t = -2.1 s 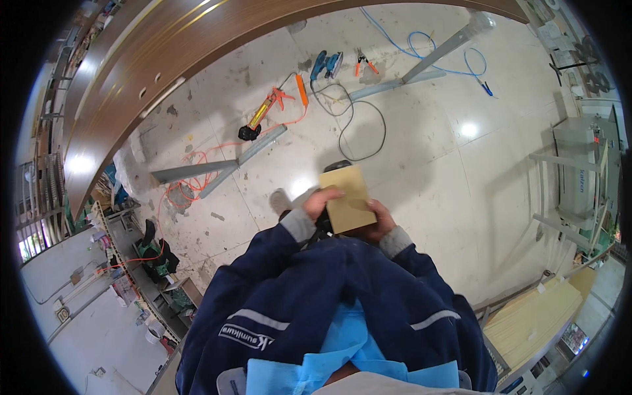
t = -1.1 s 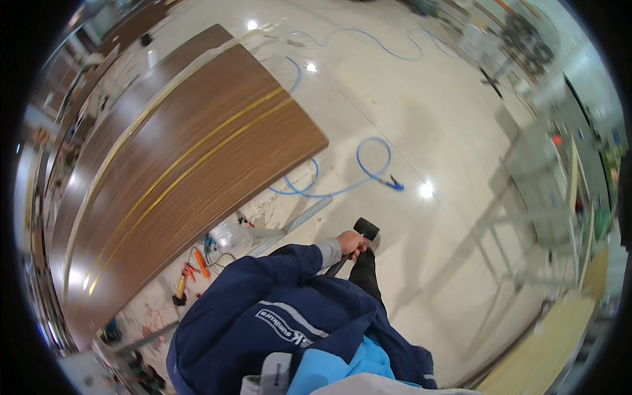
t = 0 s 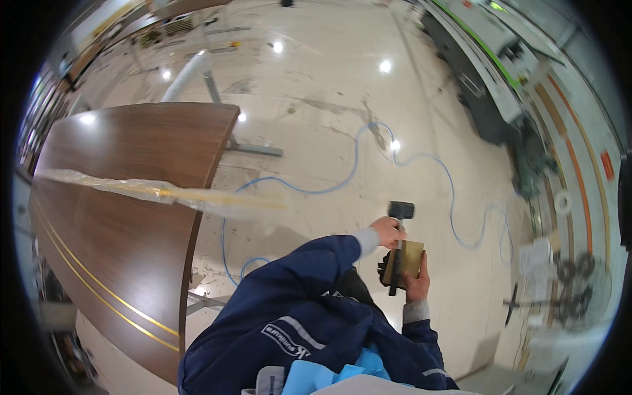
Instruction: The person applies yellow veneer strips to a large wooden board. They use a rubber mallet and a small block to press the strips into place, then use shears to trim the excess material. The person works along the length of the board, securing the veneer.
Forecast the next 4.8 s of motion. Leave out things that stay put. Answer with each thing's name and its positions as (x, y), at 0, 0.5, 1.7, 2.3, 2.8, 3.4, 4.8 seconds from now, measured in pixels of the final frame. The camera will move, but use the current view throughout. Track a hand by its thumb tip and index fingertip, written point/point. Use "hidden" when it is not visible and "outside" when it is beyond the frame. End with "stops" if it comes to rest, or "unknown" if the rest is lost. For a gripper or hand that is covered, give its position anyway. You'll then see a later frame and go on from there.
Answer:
black rubber mallet: (398, 232) (339, 115) (272, 63) outside outside hidden hidden
small tan wooden block: (408, 261) (345, 125) (278, 60) (227, 3) (224, 1) hidden hidden
black cloth: (383, 270) (343, 141) hidden (225, 8) (221, 9) (217, 2) (217, 2)
plastic-wrapped bundle of gold strips: (143, 190) (143, 190) (143, 190) (143, 190) (143, 190) (143, 190) (66, 242)
left hand: (405, 235)/(401, 236) (342, 116)/(339, 122) (174, 115)/(169, 130) (168, 74)/(167, 78) (186, 74)/(186, 81) (201, 67)/(201, 75) (100, 228)/(88, 243)
right hand: (406, 276)/(423, 255) (347, 131)/(349, 134) (276, 67)/(281, 67) (228, 6)/(232, 7) (228, 1)/(229, 4) (205, 16)/(207, 17) (119, 80)/(121, 82)

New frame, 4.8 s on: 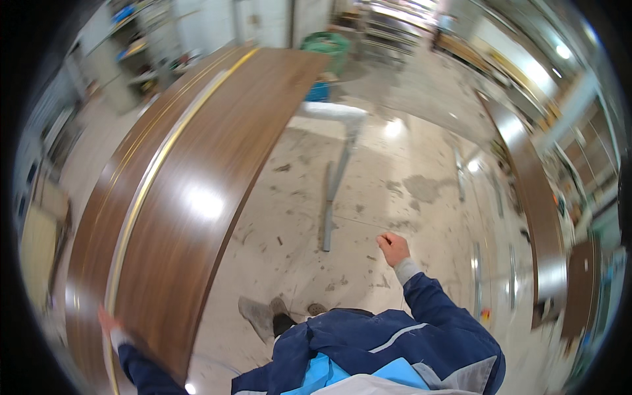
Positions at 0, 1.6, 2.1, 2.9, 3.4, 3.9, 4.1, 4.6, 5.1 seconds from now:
plastic-wrapped bundle of gold strips: (146, 183) hidden hidden (524, 206) (541, 194) (527, 190) (517, 193) (522, 200) (534, 250)
left hand: (116, 319)/(100, 304) (133, 296)/(111, 261) (522, 169)/(537, 200) (536, 185)/(537, 188) (548, 165)/(548, 166) (522, 159)/(521, 161) (510, 166)/(509, 168) (520, 193)/(519, 194) (535, 236)/(540, 235)

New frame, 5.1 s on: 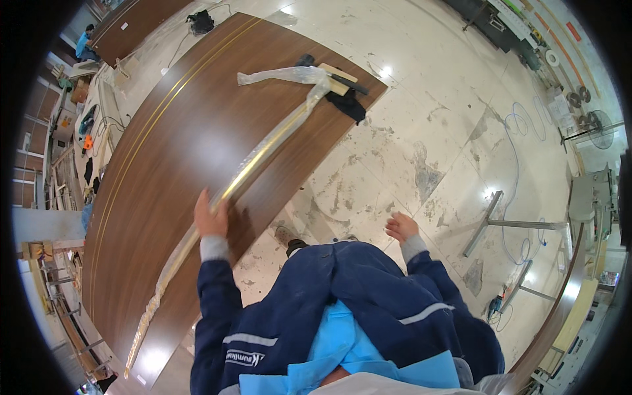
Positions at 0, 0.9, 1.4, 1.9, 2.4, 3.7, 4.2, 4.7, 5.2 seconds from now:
large brown wooden board with two gold stripes: (561, 311) (561, 311) (561, 311) (561, 311) (556, 304) (526, 299) (557, 299) stops
left hand: (217, 202)/(202, 191) (364, 153)/(358, 153) (511, 115)/(506, 115) (493, 136)/(487, 134) (555, 154)/(553, 153) (579, 269)/(572, 272) (578, 271)/(574, 274) stops
right hand: (392, 212)/(388, 212) (448, 241)/(443, 244) (508, 220)/(502, 223) (571, 229)/(567, 230) (572, 250)/(565, 252) (571, 227)/(562, 223) (568, 225)/(561, 218) (569, 228)/(562, 224) (571, 232)/(564, 229)

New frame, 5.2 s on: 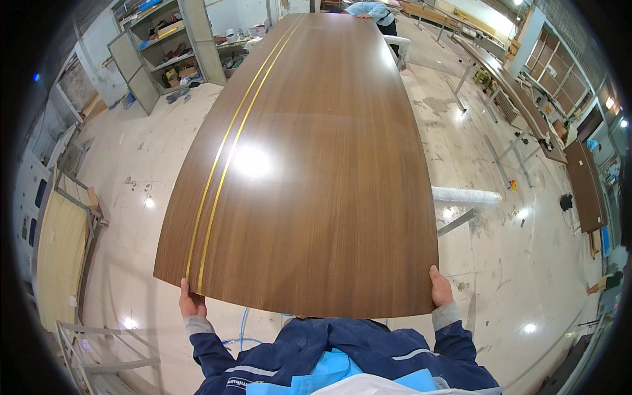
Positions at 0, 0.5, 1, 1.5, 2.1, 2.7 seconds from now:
large brown wooden board with two gold stripes: (311, 153) (311, 153) (320, 154) (320, 149) (310, 151) (292, 147)
left hand: (184, 282)/(188, 274) (211, 268)/(181, 258) (239, 212)/(206, 203) (239, 234)/(206, 223) (148, 284)/(167, 269) (143, 259)/(152, 253)

